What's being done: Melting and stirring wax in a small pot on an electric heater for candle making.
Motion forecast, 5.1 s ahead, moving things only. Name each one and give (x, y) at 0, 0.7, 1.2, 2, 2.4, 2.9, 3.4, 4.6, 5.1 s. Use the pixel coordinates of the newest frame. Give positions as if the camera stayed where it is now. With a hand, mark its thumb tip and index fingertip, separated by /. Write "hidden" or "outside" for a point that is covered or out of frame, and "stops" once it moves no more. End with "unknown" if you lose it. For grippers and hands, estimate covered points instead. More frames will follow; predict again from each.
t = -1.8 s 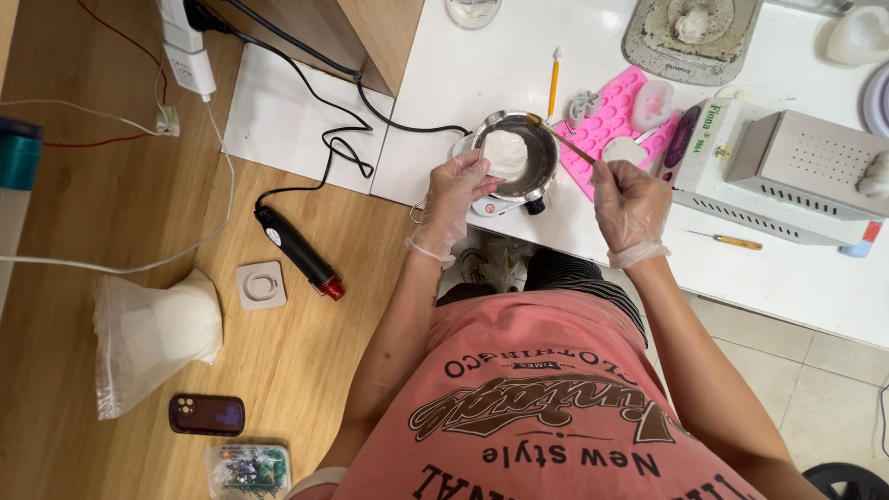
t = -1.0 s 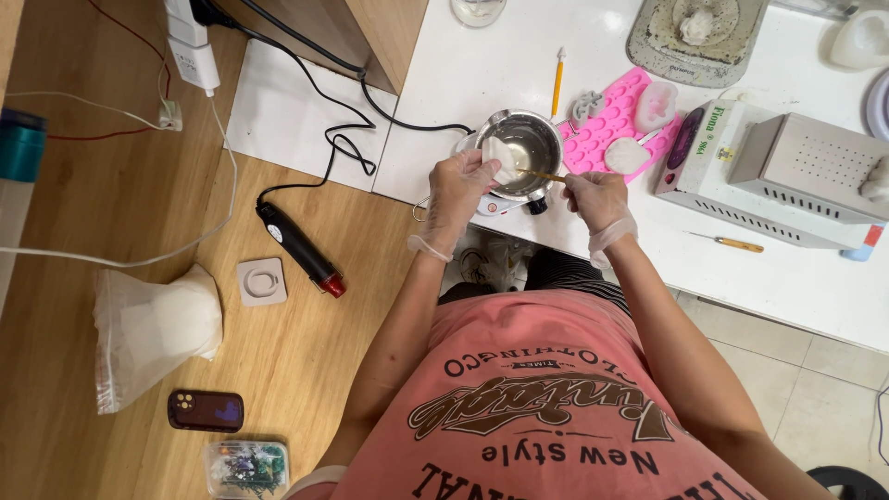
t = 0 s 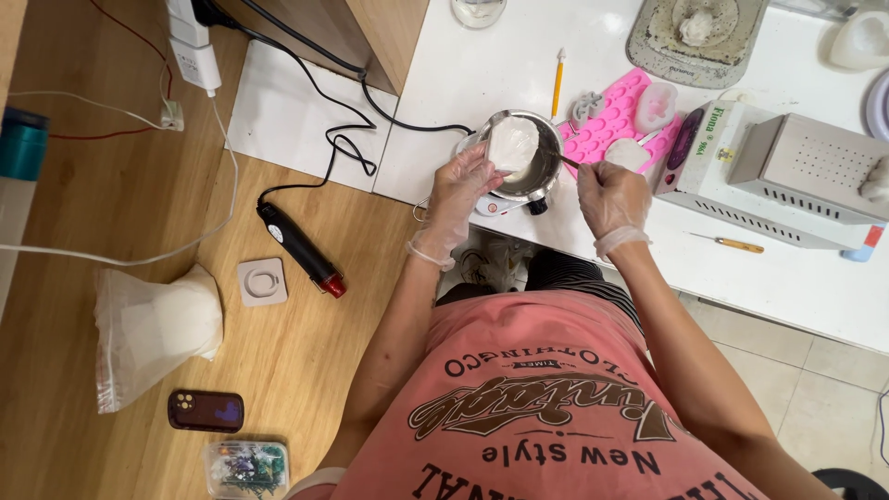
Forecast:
small round white silicone mold: (513, 144) (499, 138) (499, 137) (498, 136) (500, 133) (510, 139) (496, 145) (497, 153) (497, 155)
right hand: (582, 167)/(588, 182) (598, 194)/(586, 210) (581, 193)/(585, 208) (589, 188)/(581, 206) (581, 195)/(578, 209) (575, 172)/(581, 189) (600, 179)/(590, 195) (592, 183)/(581, 198) (577, 176)/(582, 193)

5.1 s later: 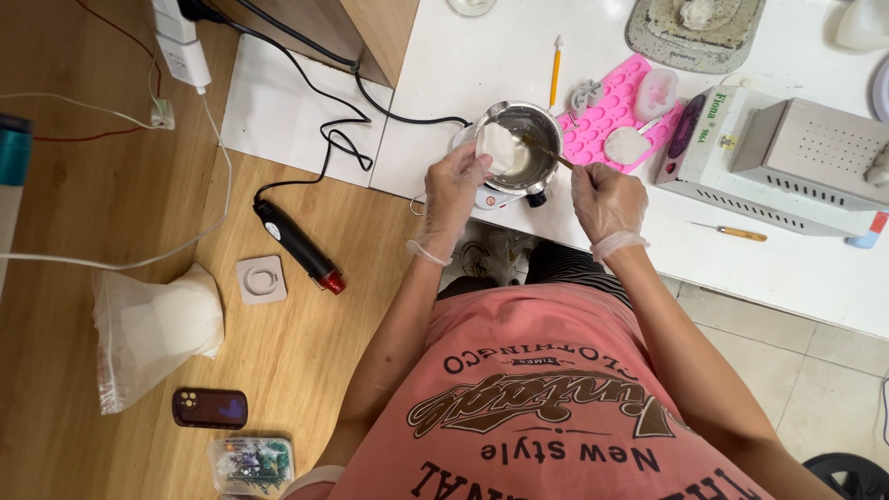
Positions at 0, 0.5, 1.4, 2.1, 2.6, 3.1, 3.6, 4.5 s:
right hand: (577, 169)/(582, 186) (589, 177)/(580, 192) (574, 170)/(571, 186) (590, 178)/(582, 196) (575, 168)/(582, 182) (596, 175)/(588, 190) (594, 178)/(591, 195) (592, 183)/(586, 203)

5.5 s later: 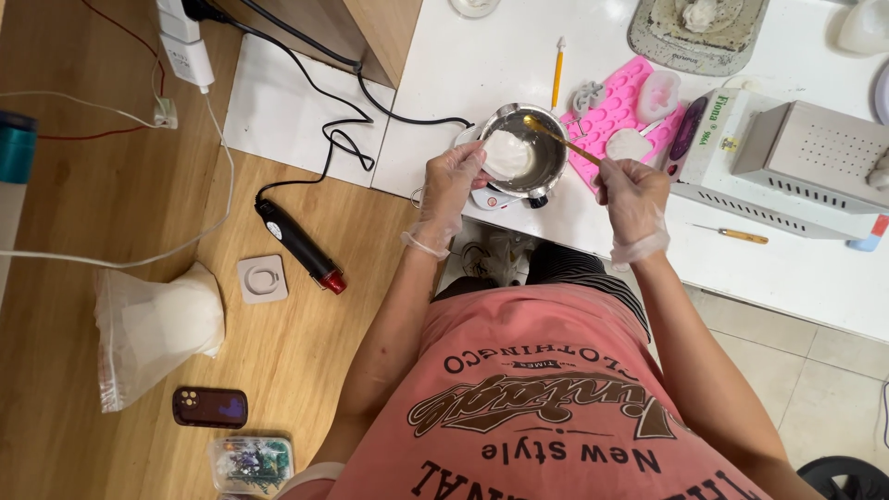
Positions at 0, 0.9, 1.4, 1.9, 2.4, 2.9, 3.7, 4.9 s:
small round white silicone mold: (507, 156) (509, 142) (512, 141) (519, 141) (503, 135) stops
long gold spoon: (567, 143) (547, 173) (556, 165) (549, 173) (566, 158) (522, 182) (523, 193) (527, 186)
right hand: (603, 163)/(595, 180) (575, 178)/(572, 196) (599, 192)/(587, 210) (584, 203)/(581, 219) (589, 172)/(588, 182) (566, 188)/(575, 195) (530, 193)/(527, 211) (551, 229)/(553, 245)

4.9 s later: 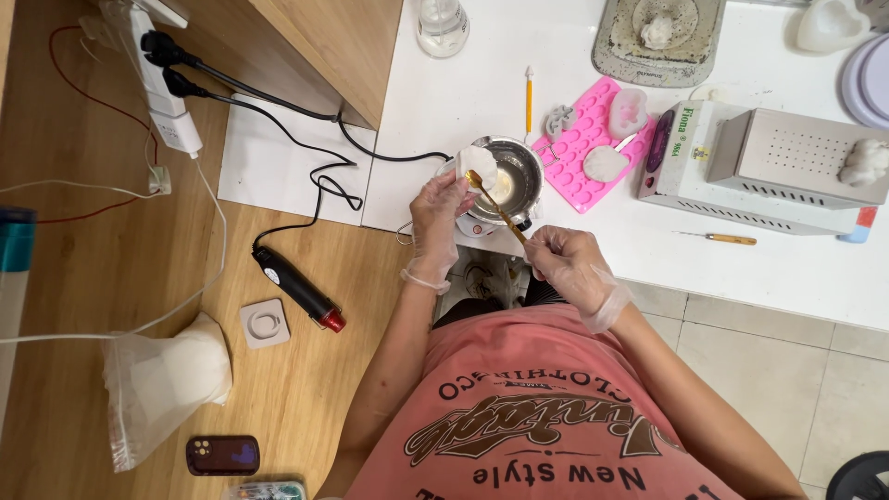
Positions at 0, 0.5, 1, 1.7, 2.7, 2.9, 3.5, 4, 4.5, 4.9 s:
small round white silicone mold: (476, 168) (473, 166) (470, 165) (470, 166) (490, 180) (489, 181) (480, 178) stops
long gold spoon: (500, 211) (506, 214) (517, 213) (521, 197) (503, 207) (505, 202) (519, 196) (518, 193) (501, 212) (533, 190)
right hand: (530, 250)/(534, 265) (532, 255)/(536, 263) (535, 249)/(542, 261) (544, 212)/(547, 228) (532, 249)/(540, 257) (532, 245)/(537, 253) (529, 216)/(536, 228) (547, 228)/(545, 244) (527, 257)/(533, 262) (552, 229)/(551, 238)

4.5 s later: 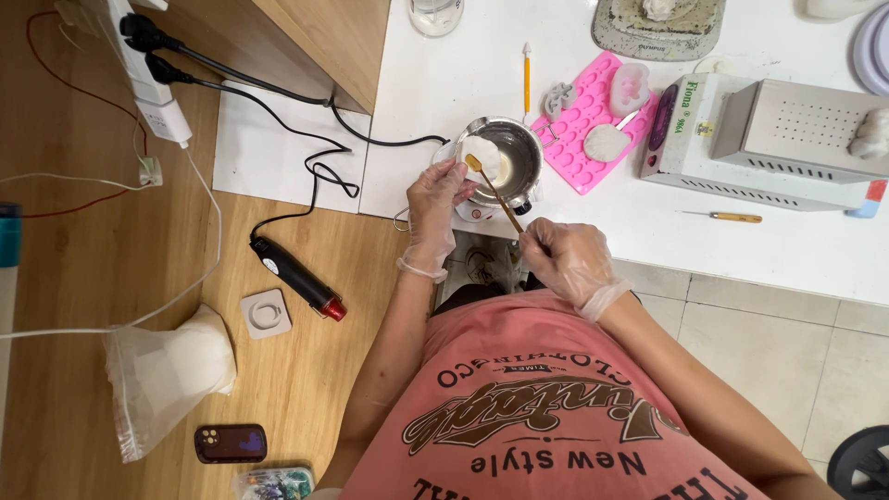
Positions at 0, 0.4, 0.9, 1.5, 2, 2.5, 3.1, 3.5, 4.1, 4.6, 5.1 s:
long gold spoon: (497, 196) (531, 172) (516, 188) (496, 192) (517, 180) (528, 173) (523, 182) (521, 180) (507, 181) (501, 194) (522, 176)
right hand: (525, 241)/(532, 247) (550, 213)/(550, 221) (526, 196)/(531, 211) (529, 234)/(531, 244) (539, 223)/(544, 232) (545, 212)/(553, 222) (540, 218)/(546, 223) (538, 195)/(543, 202) (536, 217)/(538, 235) (524, 237)/(536, 250) (539, 208)/(545, 217)

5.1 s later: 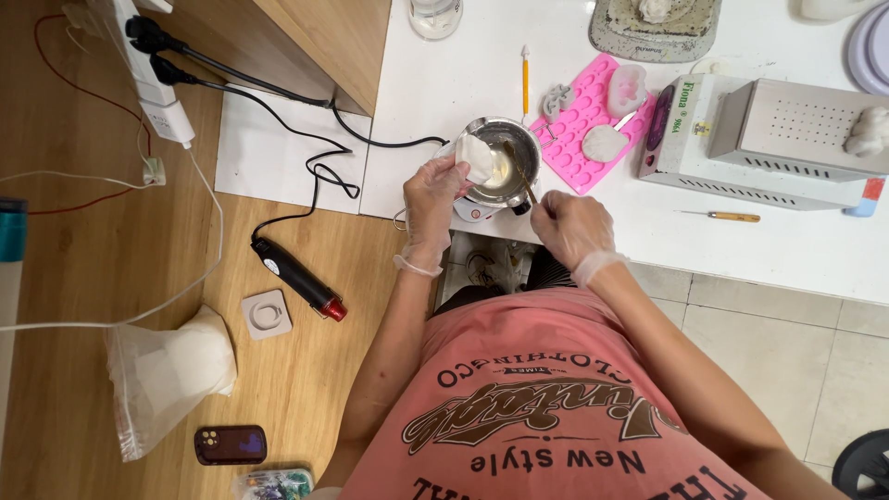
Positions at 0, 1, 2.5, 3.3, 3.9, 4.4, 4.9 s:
long gold spoon: (521, 178) (494, 191) (511, 179) (508, 196) (532, 178) (533, 181) (526, 173)
right hand: (537, 210)/(544, 218) (521, 234)/(529, 248) (537, 215)/(540, 232) (528, 240)/(537, 249) (546, 216)/(555, 227) (547, 218)/(554, 225) (542, 183)/(555, 194)

